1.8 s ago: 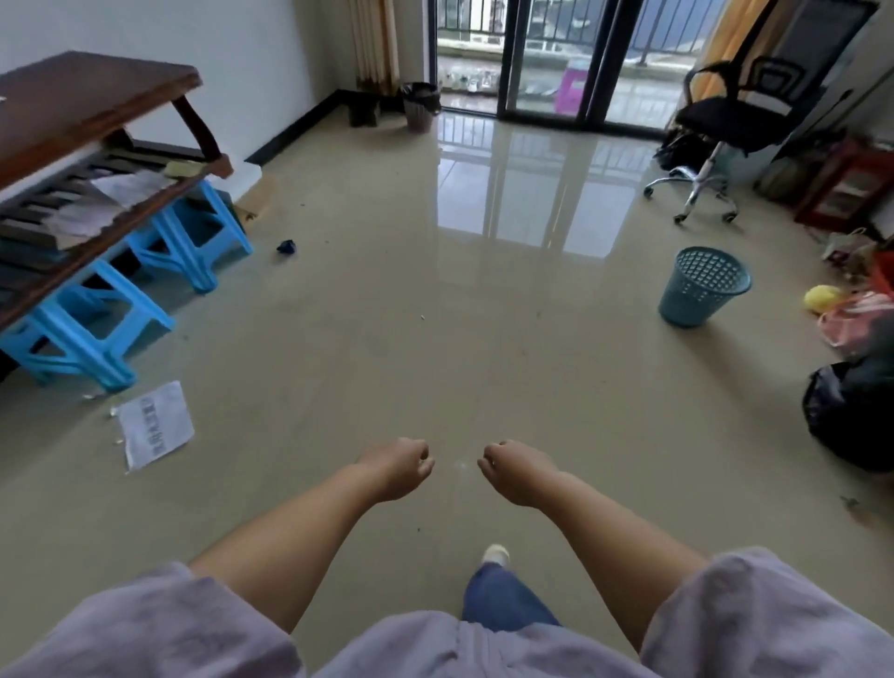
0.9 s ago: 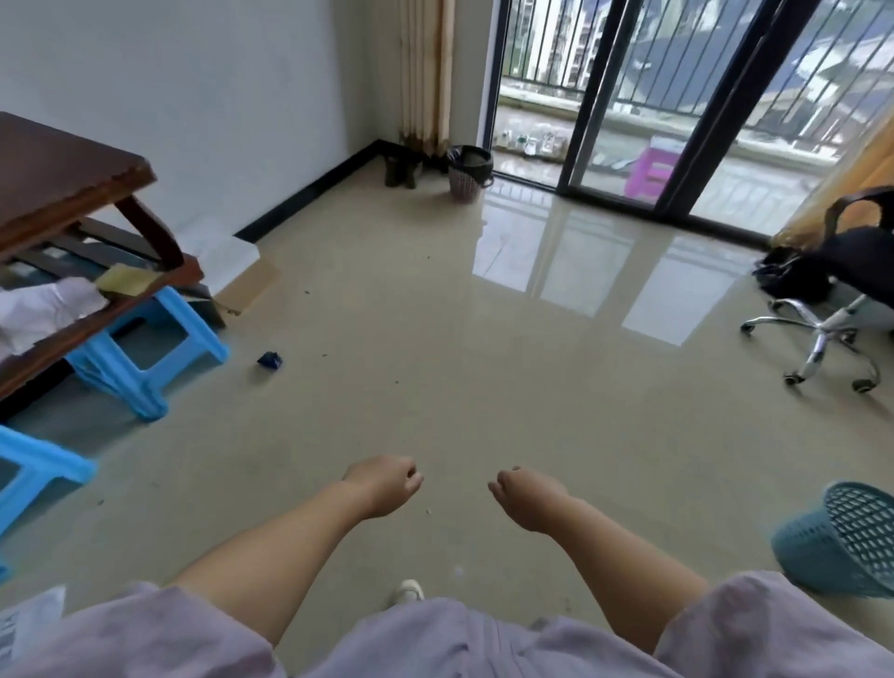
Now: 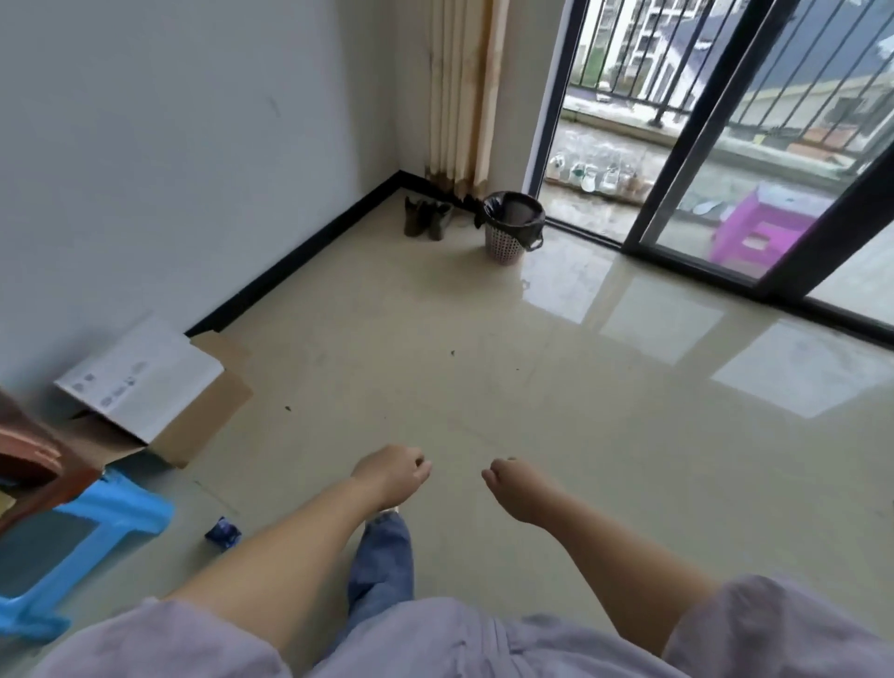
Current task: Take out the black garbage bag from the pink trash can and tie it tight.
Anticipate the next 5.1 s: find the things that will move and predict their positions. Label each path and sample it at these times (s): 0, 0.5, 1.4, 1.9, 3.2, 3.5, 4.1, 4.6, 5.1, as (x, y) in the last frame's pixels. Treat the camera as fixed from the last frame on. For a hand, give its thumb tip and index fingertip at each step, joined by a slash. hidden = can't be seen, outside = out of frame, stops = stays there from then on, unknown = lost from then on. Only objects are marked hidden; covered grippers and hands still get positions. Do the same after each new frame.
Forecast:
left hand: (427, 461)/(413, 480) (439, 258)/(424, 268) (503, 144)/(496, 149) (491, 199)/(493, 205) (493, 201)/(490, 203) (499, 197)/(497, 200) (505, 193)/(508, 192) (514, 201)/(519, 201) (497, 200)/(496, 200)
right hand: (490, 471)/(500, 494) (494, 272)/(500, 290) (539, 151)/(540, 160) (527, 211)/(525, 220) (540, 216)/(539, 218) (544, 216)/(545, 215) (550, 203)/(548, 199) (528, 207)/(526, 208) (532, 209)/(527, 205)

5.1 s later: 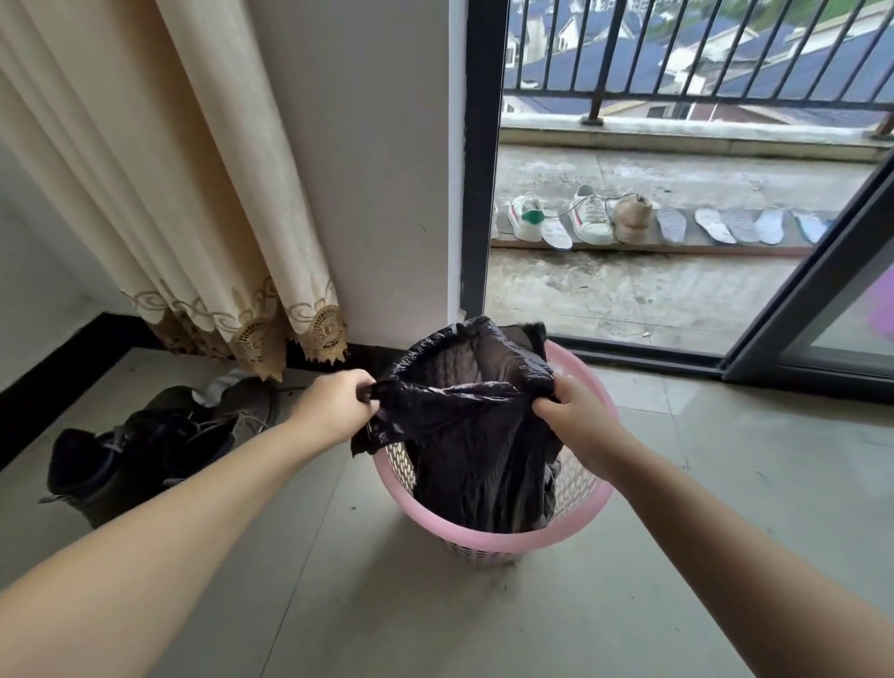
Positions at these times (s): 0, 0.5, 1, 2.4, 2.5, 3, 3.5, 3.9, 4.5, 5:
black garbage bag: (472, 426) (478, 439) (484, 443) (554, 276) (601, 265) (605, 532) (593, 516) (596, 500) (569, 478) (565, 486)
pink perforated trash can: (494, 454) (494, 454) (494, 454) (387, 404) (388, 400) (403, 390) stops
left hand: (378, 396)/(377, 392) (485, 405)/(506, 378) (411, 376)/(420, 373) (336, 409)/(330, 406) (333, 412)/(327, 407) (331, 410)/(311, 409) (573, 420)/(563, 403) (539, 292)/(551, 266) (495, 239)/(497, 231) (528, 270)/(538, 274)
right hand: (534, 407)/(509, 398) (453, 439)/(488, 349) (516, 432)/(507, 434) (657, 195)/(659, 201) (696, 186)/(718, 197) (606, 430)/(594, 425) (582, 405)/(592, 375) (663, 310)/(668, 305) (677, 382)/(670, 365) (685, 318)/(710, 336)

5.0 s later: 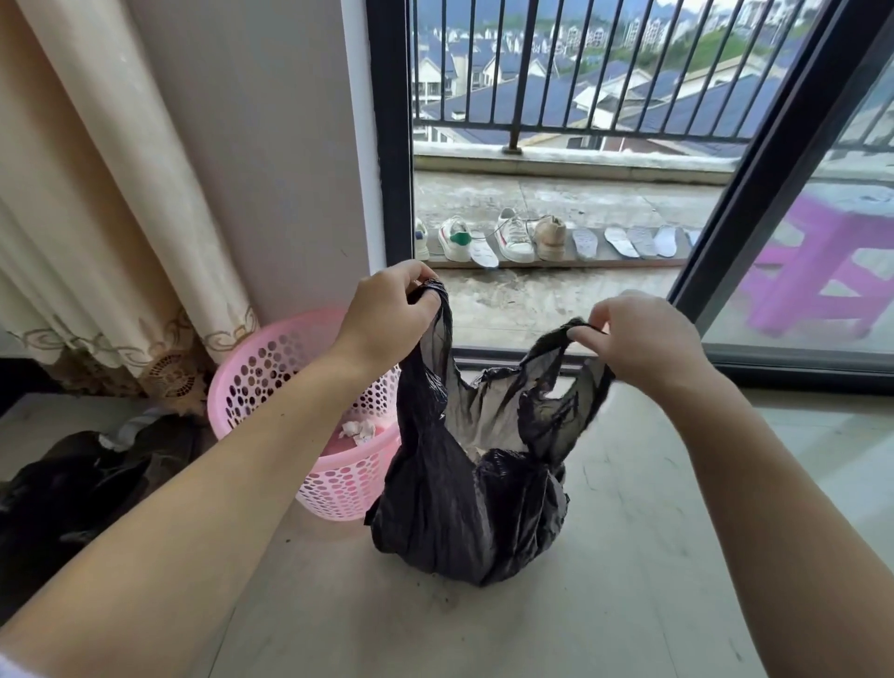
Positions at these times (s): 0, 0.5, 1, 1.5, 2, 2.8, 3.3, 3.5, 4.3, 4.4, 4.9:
black garbage bag: (472, 482) (497, 494) (502, 512) (486, 538) (478, 549) (471, 560) (471, 567) (470, 563) (467, 537) (471, 524) (619, 391)
left hand: (430, 288)/(440, 290) (492, 307)/(480, 307) (508, 405)/(514, 404) (481, 420)/(496, 410) (422, 480)/(409, 501) (359, 511)/(360, 515) (470, 449)/(499, 429) (479, 465)/(499, 453) (486, 453)/(459, 472) (493, 441)/(465, 460) (596, 229)/(538, 217)
right hand: (571, 322)/(593, 337) (483, 377)/(477, 360) (487, 330)/(476, 391) (499, 423)/(484, 414) (560, 420)/(546, 431) (608, 430)/(607, 438) (474, 465)/(465, 480) (468, 463)/(481, 476) (505, 452)/(519, 462) (513, 438)/(526, 447) (645, 244)/(664, 279)

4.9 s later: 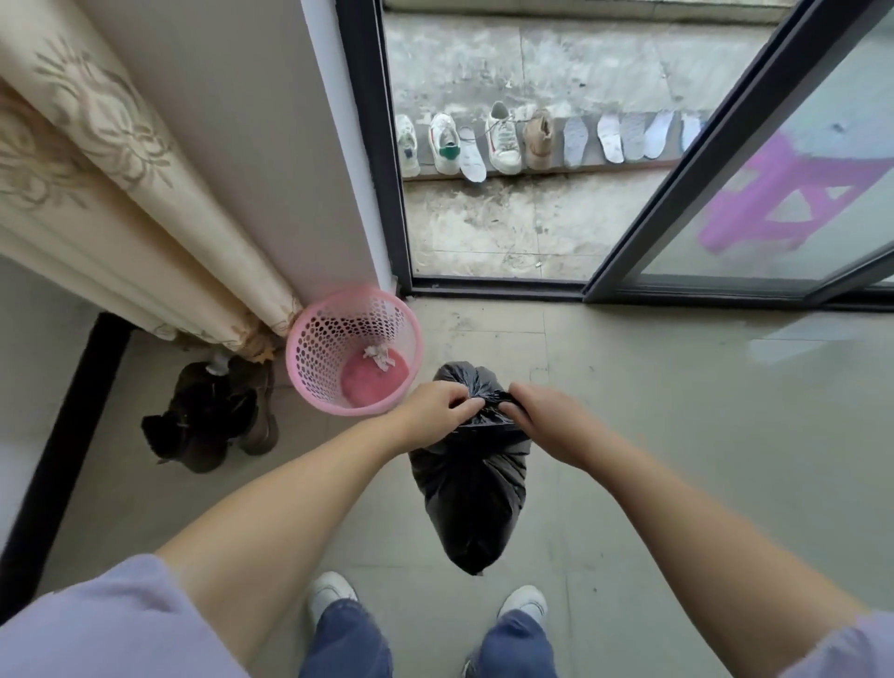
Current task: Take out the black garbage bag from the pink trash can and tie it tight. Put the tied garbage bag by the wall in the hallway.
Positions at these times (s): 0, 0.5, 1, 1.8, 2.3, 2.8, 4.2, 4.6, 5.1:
black garbage bag: (471, 478) (485, 541) outside hidden hidden hidden hidden hidden hidden
left hand: (481, 398)/(452, 414) (518, 435)/(463, 457) outside unknown
right hand: (502, 400)/(514, 403) (548, 448)/(565, 459) outside unknown

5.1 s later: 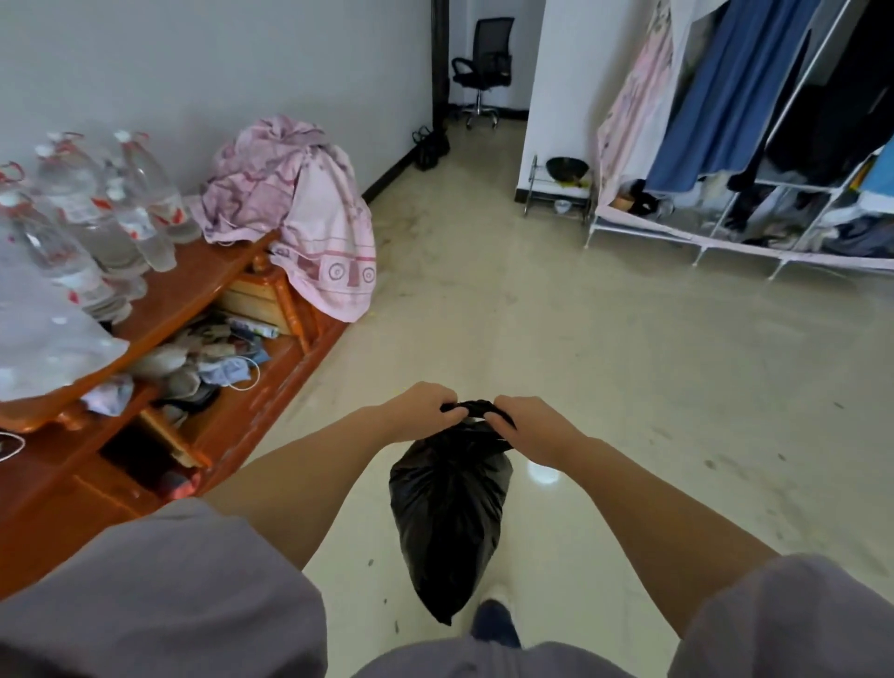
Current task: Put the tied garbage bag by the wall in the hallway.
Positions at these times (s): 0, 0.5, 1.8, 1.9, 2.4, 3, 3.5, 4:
black garbage bag: (450, 514) (487, 288) (444, 117) (440, 108) (457, 89) (448, 79) (432, 78) (420, 106)
left hand: (465, 406)/(443, 420) (487, 237)/(473, 239) (448, 93)/(442, 96) (446, 84)/(441, 89) (455, 72)/(450, 74) (448, 66)/(444, 70) (425, 71)/(425, 76) (403, 97)/(403, 100)
right hand: (488, 412)/(503, 426) (501, 234)/(511, 242) (454, 93)/(459, 97) (452, 85)/(457, 90) (461, 71)/(464, 75) (453, 64)/(456, 66) (431, 66)/(434, 69) (412, 102)/(415, 101)

